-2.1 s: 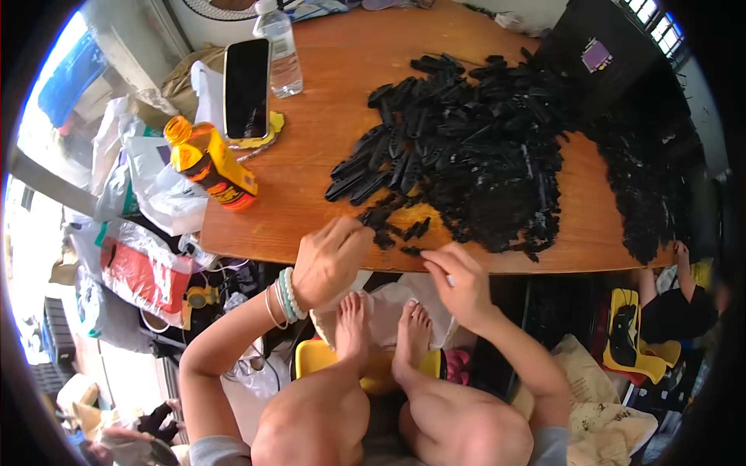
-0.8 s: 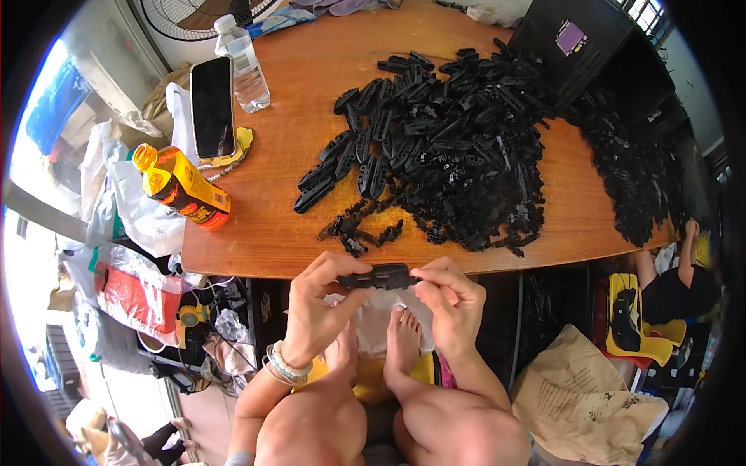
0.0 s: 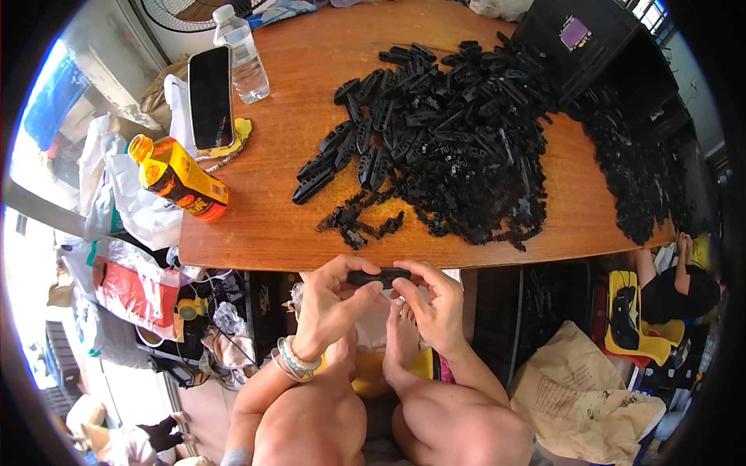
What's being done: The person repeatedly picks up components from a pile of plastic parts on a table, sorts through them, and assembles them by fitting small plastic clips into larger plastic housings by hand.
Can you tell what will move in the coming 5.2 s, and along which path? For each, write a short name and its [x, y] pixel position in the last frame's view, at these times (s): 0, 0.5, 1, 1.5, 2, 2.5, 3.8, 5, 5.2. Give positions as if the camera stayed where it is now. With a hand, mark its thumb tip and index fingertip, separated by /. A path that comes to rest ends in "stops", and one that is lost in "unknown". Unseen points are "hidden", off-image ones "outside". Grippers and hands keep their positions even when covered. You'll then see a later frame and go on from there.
black plastic housing: [311, 188] [311, 188] [304, 186] [310, 209] [336, 238] [371, 263] [373, 286] hidden hidden
black plastic housing: [315, 168] [315, 168] [315, 168] [315, 168] [315, 168] [315, 168] [315, 168] [332, 226] [342, 251]
small black plastic clip: hidden hidden [370, 220] [375, 256] [388, 257] [403, 258] hidden hidden hidden
small black plastic clip: hidden hidden hidden hidden hidden hidden hidden [390, 203] [355, 245]
left hand: [374, 285]/[371, 271] [312, 207]/[305, 199] [307, 195]/[297, 186] [288, 210]/[293, 202] [331, 251]/[321, 231] [370, 280]/[358, 261] [383, 293]/[383, 273] [336, 239]/[325, 216] [356, 261]/[347, 240]
right hand: [396, 282]/[397, 266] [406, 265]/[406, 257] [372, 227]/[377, 221] [387, 249]/[380, 236] [382, 252]/[385, 245] [410, 265]/[403, 250] [400, 290]/[396, 279] [396, 212]/[401, 197] [372, 250]/[363, 237]

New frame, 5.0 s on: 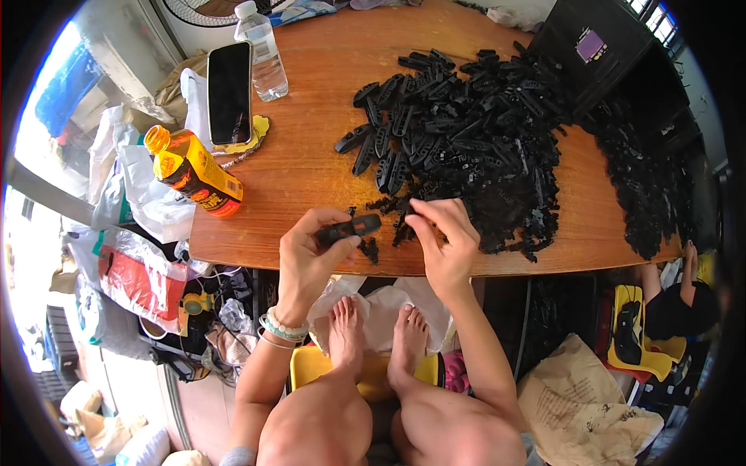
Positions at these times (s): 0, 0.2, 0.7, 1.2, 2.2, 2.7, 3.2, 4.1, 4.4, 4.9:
black plastic housing: [349, 228] [358, 254] [375, 260] [404, 291] hidden hidden hidden hidden hidden hidden
black plastic housing: [364, 155] [364, 155] [364, 155] [364, 155] [395, 246] [389, 262] [385, 264] hidden hidden hidden
black plastic housing: hidden hidden hidden [384, 171] [384, 171] [384, 171] [384, 171] [384, 171] [382, 165] [390, 220]
small black plastic clip: [407, 207] [371, 248] hidden hidden hidden hidden hidden hidden hidden hidden
small black plastic clip: hidden hidden hidden hidden hidden [414, 228] [414, 228] [414, 228] [415, 224] [431, 235]
left hand: [351, 241]/[341, 217] [370, 264]/[362, 243] [372, 268]/[368, 254] [351, 183]/[336, 171] [371, 241]/[379, 224] [391, 278]/[390, 249] [389, 273]/[390, 252] [370, 174]/[360, 170] [374, 177]/[353, 174] [373, 238]/[369, 212]
right hand: [412, 217]/[418, 202] [387, 254]/[379, 241] [395, 268]/[397, 238] [418, 288]/[414, 276] [412, 250]/[409, 239] [415, 257]/[417, 249] [413, 263]/[415, 251] [429, 247]/[427, 236] [415, 226]/[414, 217] [444, 242]/[440, 227]

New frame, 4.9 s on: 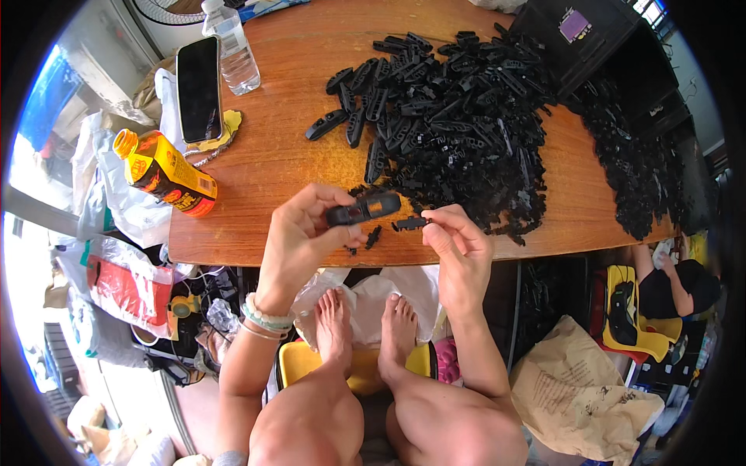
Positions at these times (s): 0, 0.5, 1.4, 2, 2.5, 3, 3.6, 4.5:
black plastic housing: [364, 210] [385, 244] [366, 256] [374, 258] hidden hidden hidden hidden
black plastic housing: [326, 125] [326, 125] [326, 125] [326, 125] [328, 122] [356, 234] [359, 254] [383, 277]
small black plastic clip: [409, 224] [398, 238] hidden hidden hidden hidden hidden hidden
small black plastic clip: [373, 236] hidden hidden hidden [373, 242] [407, 240] hidden hidden
left hand: [350, 229]/[345, 202] [376, 261]/[365, 233] [373, 267]/[372, 246] [376, 262]/[371, 240] [322, 131]/[308, 123] [349, 244]/[343, 219] [336, 272]/[330, 250] [375, 295]/[370, 274]
right hand: [426, 230]/[421, 214] [407, 245]/[405, 231] [392, 260]/[394, 247] [391, 270]/[393, 249] [377, 247]/[374, 237] [422, 242]/[418, 228] [507, 299]/[504, 296] [401, 292]/[400, 279]

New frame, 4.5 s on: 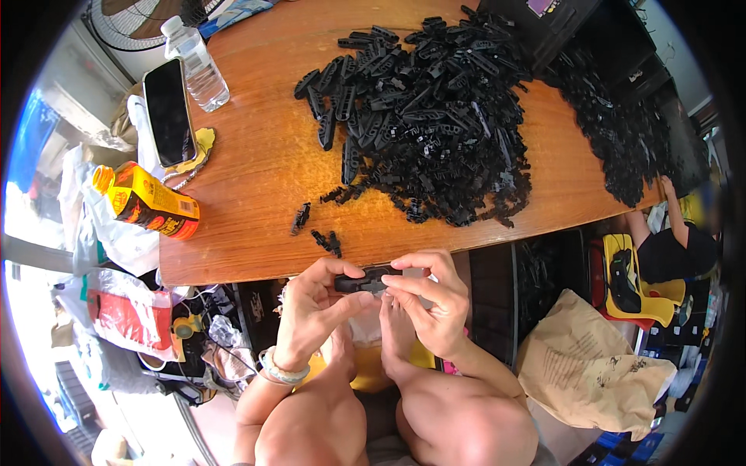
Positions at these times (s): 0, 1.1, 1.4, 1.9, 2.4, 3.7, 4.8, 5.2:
black plastic housing: [326, 129] [326, 129] [331, 129] [282, 151] [353, 195] hidden [344, 278] [363, 280]
small black plastic clip: hidden hidden [344, 201] [372, 189] hidden hidden hidden hidden
small black plastic clip: hidden hidden hidden hidden hidden [403, 216] [385, 213] [380, 269]
left hand: [366, 296]/[358, 276] [307, 168]/[303, 157] [335, 122]/[316, 109] [288, 147]/[278, 130] [352, 192]/[353, 187] [440, 354]/[444, 330] [347, 290]/[341, 270] [369, 293]/[360, 273]
right hand: [391, 290]/[387, 278] [385, 286]/[382, 274] [356, 198]/[354, 189] [381, 194]/[376, 183] [383, 201]/[381, 188] [487, 267]/[493, 265] [389, 216]/[384, 207] [391, 270]/[385, 253]

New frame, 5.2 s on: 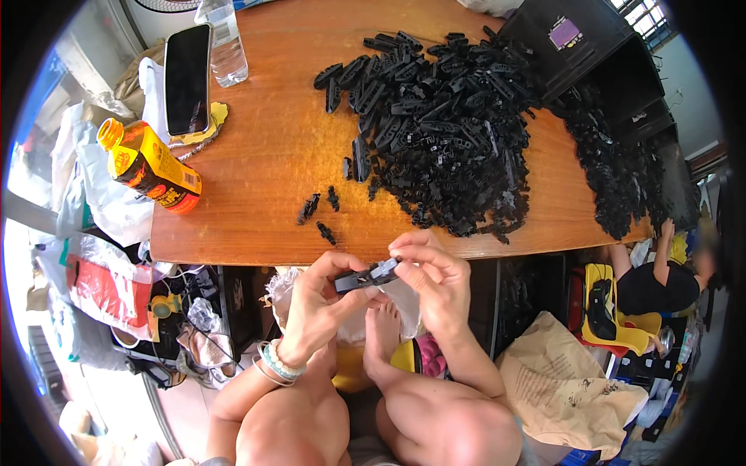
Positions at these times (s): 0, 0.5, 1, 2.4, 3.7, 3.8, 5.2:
black plastic housing: [359, 160] [359, 160] [359, 160] [359, 160] [379, 223] [379, 236] hidden
small black plastic clip: [326, 233] [326, 233] [326, 233] [326, 233] [403, 233] [397, 236] hidden
left hand: [369, 290]/[362, 269] [367, 286]/[364, 269] [373, 290]/[368, 272] [297, 228]/[289, 220] [373, 203]/[377, 212] [369, 208]/[374, 211] [416, 350]/[419, 331]
right hand: [395, 269]/[391, 252] [390, 285]/[394, 261] [394, 284]/[398, 267] [356, 261]/[358, 251] [414, 243]/[411, 226] [411, 246]/[407, 229] [484, 277]/[482, 277]

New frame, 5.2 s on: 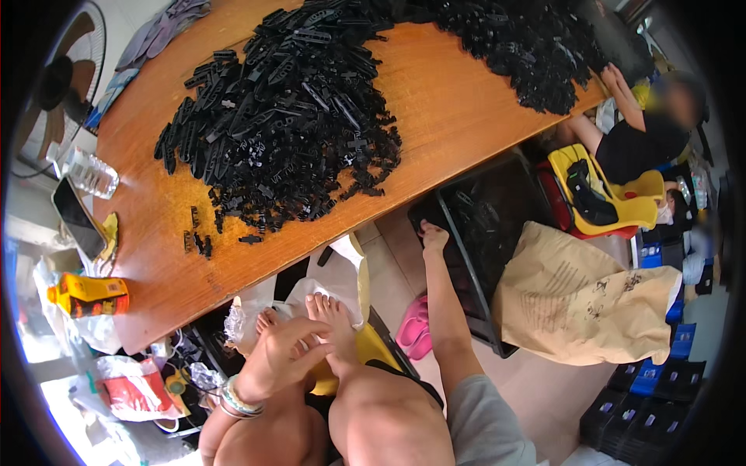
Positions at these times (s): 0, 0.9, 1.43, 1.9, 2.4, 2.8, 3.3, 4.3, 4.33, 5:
small black plastic clip: [251, 239] [226, 252] [220, 318] hidden hidden hidden hidden hidden hidden hidden
left hand: [309, 355]/[303, 335] [221, 325]/[213, 310] [220, 331]/[216, 312] [224, 331]/[216, 318] [178, 277]/[159, 249] [155, 180]/[142, 169] [155, 163]/[132, 151] [153, 223]/[120, 197] [152, 227]/[120, 199] [257, 314]/[261, 273]
right hand: [397, 220]/[396, 222] [241, 257]/[230, 246] [235, 316]/[213, 312] [239, 327]/[229, 305] [274, 296]/[268, 281] [203, 145]/[206, 144] [170, 68]/[183, 52] [128, 203]/[123, 187] [129, 204]/[125, 188] [305, 1]/outside

